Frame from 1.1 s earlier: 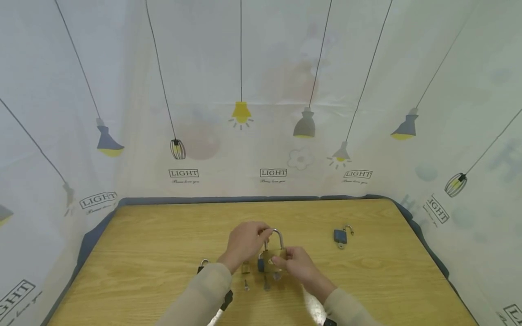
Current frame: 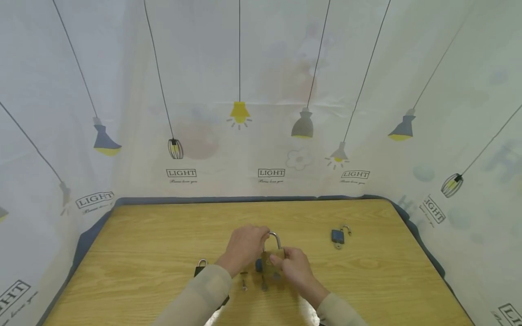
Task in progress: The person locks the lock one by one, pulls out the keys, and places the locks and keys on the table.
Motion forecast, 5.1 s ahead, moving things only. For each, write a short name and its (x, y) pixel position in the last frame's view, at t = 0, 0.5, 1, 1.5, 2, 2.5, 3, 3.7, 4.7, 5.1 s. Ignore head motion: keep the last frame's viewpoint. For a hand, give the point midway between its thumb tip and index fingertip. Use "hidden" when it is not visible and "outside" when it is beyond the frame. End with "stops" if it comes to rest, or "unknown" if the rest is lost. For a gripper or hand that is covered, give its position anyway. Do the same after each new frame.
large brass padlock: (273, 254) (271, 256) (271, 255) (273, 256) (275, 254) (284, 250) stops
large silver key: (276, 276) (274, 276) (274, 276) (276, 276) (279, 275) (286, 270) (287, 272) (287, 270) (287, 277) (287, 284)
left hand: (269, 234) (266, 236) (266, 236) (269, 235) (272, 233) (271, 259) (287, 268) (288, 265) (287, 275) (286, 283)
right hand: (271, 252) (268, 255) (268, 253) (270, 253) (275, 253) (285, 246) stops

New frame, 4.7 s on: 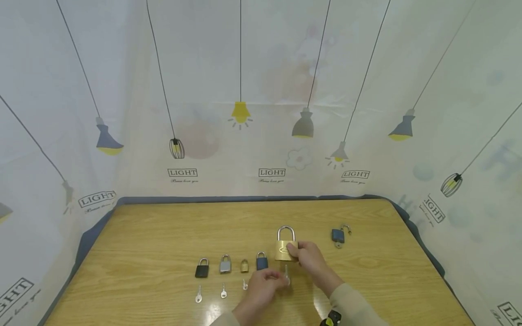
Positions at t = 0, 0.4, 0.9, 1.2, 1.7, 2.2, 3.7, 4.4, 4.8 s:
large silver key: (287, 276) (288, 283) (288, 287) (287, 288) (286, 287) (288, 287) stops
left hand: (287, 273) (287, 281) (287, 285) (287, 286) (286, 285) (288, 284) (292, 285) (287, 280) (278, 271)
right hand: (287, 244) (286, 247) (288, 253) (290, 253) (291, 255) (292, 256) (313, 251) (315, 248) (328, 237)

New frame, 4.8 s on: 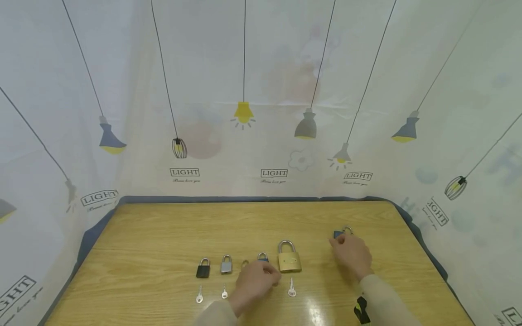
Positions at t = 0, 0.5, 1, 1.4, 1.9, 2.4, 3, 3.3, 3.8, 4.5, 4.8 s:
blue padlock: (338, 235) (339, 236) (338, 237) (335, 239) (332, 240) (311, 244) (280, 260) (276, 262) stops
small silver key: hidden hidden hidden (336, 250) (336, 252) (313, 256) (284, 273) (280, 275) stops
left hand: (280, 272) (265, 265) (261, 264) (261, 264) (260, 263) (263, 256) (275, 235) (282, 232) (278, 235) (275, 239) (276, 239)
right hand: (330, 239) (339, 238) (336, 239) (333, 241) (330, 237) (310, 237) (280, 252) (275, 256) stops

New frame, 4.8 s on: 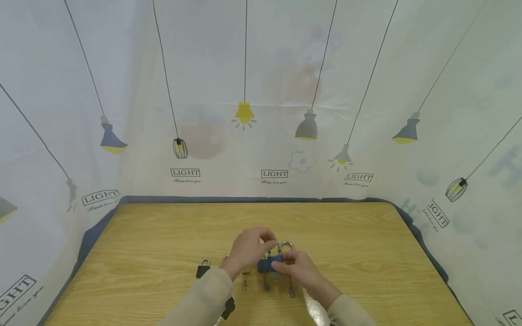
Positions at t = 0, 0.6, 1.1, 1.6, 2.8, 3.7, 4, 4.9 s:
blue padlock: (276, 261) (277, 261) (279, 262) (280, 260) (287, 253) (289, 252) (291, 254) (305, 253)
small silver key: (277, 275) (278, 276) (280, 277) (282, 274) (290, 267) (291, 267) (293, 269) (308, 279)
left hand: (277, 239) (277, 239) (278, 243) (280, 242) (290, 266) (291, 262) (294, 263) (308, 277)
right hand: (273, 257) (273, 255) (275, 256) (277, 254) (286, 246) (288, 246) (289, 247) (304, 247)

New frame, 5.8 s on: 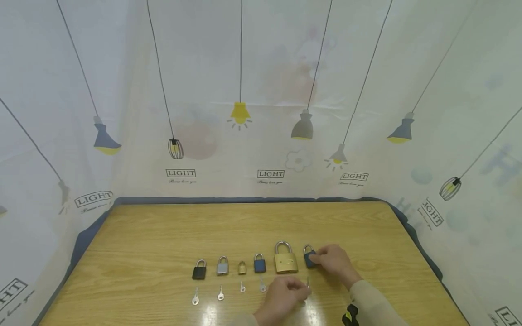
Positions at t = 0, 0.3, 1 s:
right hand: (311, 254) (314, 254) (326, 246)

